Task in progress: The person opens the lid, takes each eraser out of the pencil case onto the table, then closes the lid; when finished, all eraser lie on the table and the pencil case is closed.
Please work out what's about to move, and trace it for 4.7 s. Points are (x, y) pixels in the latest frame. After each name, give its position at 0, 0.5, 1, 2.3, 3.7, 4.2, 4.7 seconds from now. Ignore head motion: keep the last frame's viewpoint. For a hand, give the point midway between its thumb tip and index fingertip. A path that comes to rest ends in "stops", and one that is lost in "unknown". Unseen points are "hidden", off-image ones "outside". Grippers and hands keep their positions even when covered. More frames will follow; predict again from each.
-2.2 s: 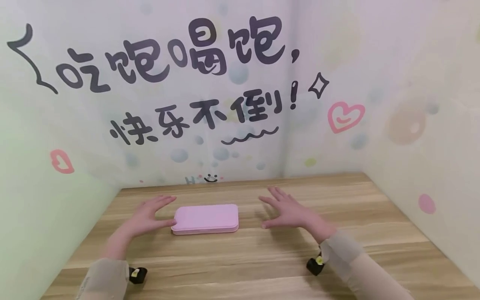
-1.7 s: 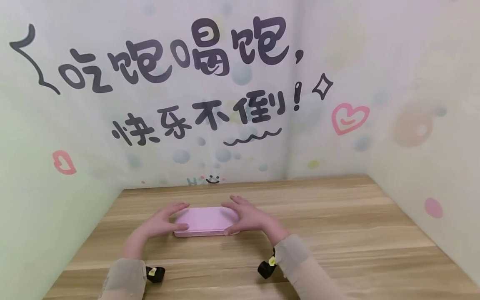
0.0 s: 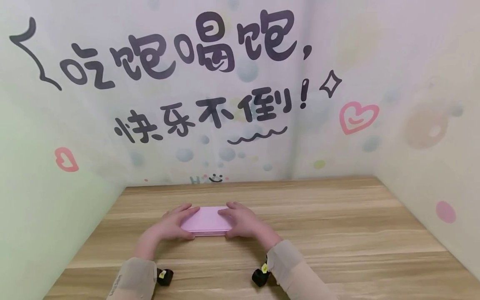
left hand: (197, 221) (199, 220) (199, 220) (197, 218) (186, 208) (185, 209) (187, 213)
right hand: (222, 223) (222, 223) (221, 222) (230, 213) (240, 190) (241, 193) (242, 196)

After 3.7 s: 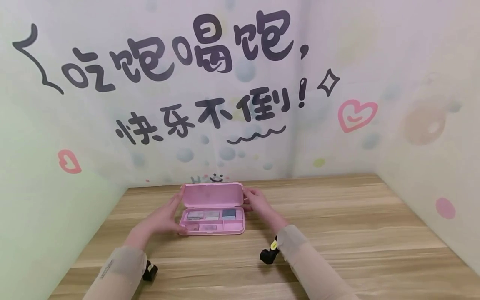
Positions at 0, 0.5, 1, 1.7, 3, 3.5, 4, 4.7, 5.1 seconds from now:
right hand: (240, 189) (241, 192) (242, 196) (240, 201) (241, 200) (237, 205) (229, 211) (228, 217) (227, 218)

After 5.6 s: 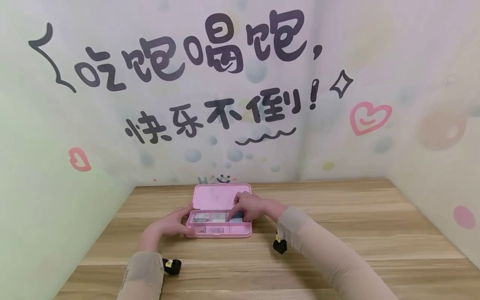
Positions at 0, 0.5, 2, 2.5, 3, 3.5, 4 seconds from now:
light blue eraser: (236, 215) (237, 212) (270, 197) (269, 199) (269, 206) (269, 208) (269, 212)
right hand: (235, 219) (237, 209) (269, 198) (267, 201) (268, 206) (268, 210) (267, 212)

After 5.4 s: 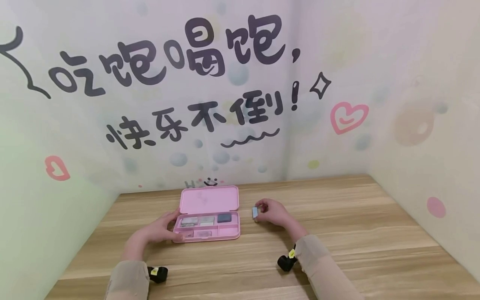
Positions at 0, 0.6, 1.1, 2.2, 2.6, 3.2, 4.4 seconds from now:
dark blue-gray eraser: (224, 217) (224, 217) (224, 217) (224, 217) (224, 217) (230, 206) (260, 197)
right hand: (254, 211) (241, 206) (228, 212) (224, 218) (224, 218) (230, 207) (258, 197)

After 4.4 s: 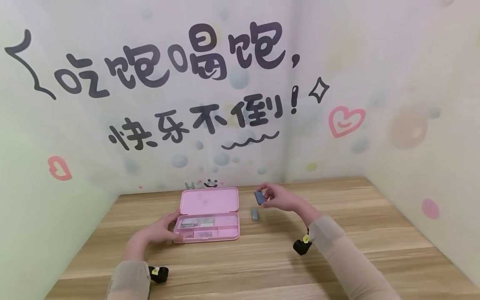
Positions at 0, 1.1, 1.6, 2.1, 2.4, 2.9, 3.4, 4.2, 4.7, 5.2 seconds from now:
dark blue-gray eraser: (259, 197) (267, 204) (267, 208) stops
right hand: (258, 198) (266, 206) (265, 209) (264, 212) (264, 212) (264, 213) (264, 214) (243, 208) (217, 212) (208, 220)

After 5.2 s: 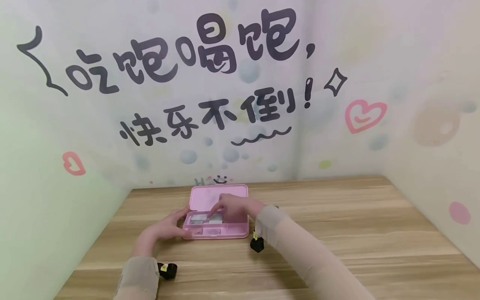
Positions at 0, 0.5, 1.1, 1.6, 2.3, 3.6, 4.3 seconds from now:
white eraser: (215, 217) (215, 218) (215, 218) (216, 213) (223, 204) (260, 198) (283, 202)
right hand: (217, 218) (216, 221) (217, 221) (215, 209) (224, 206) (259, 199) (282, 203)

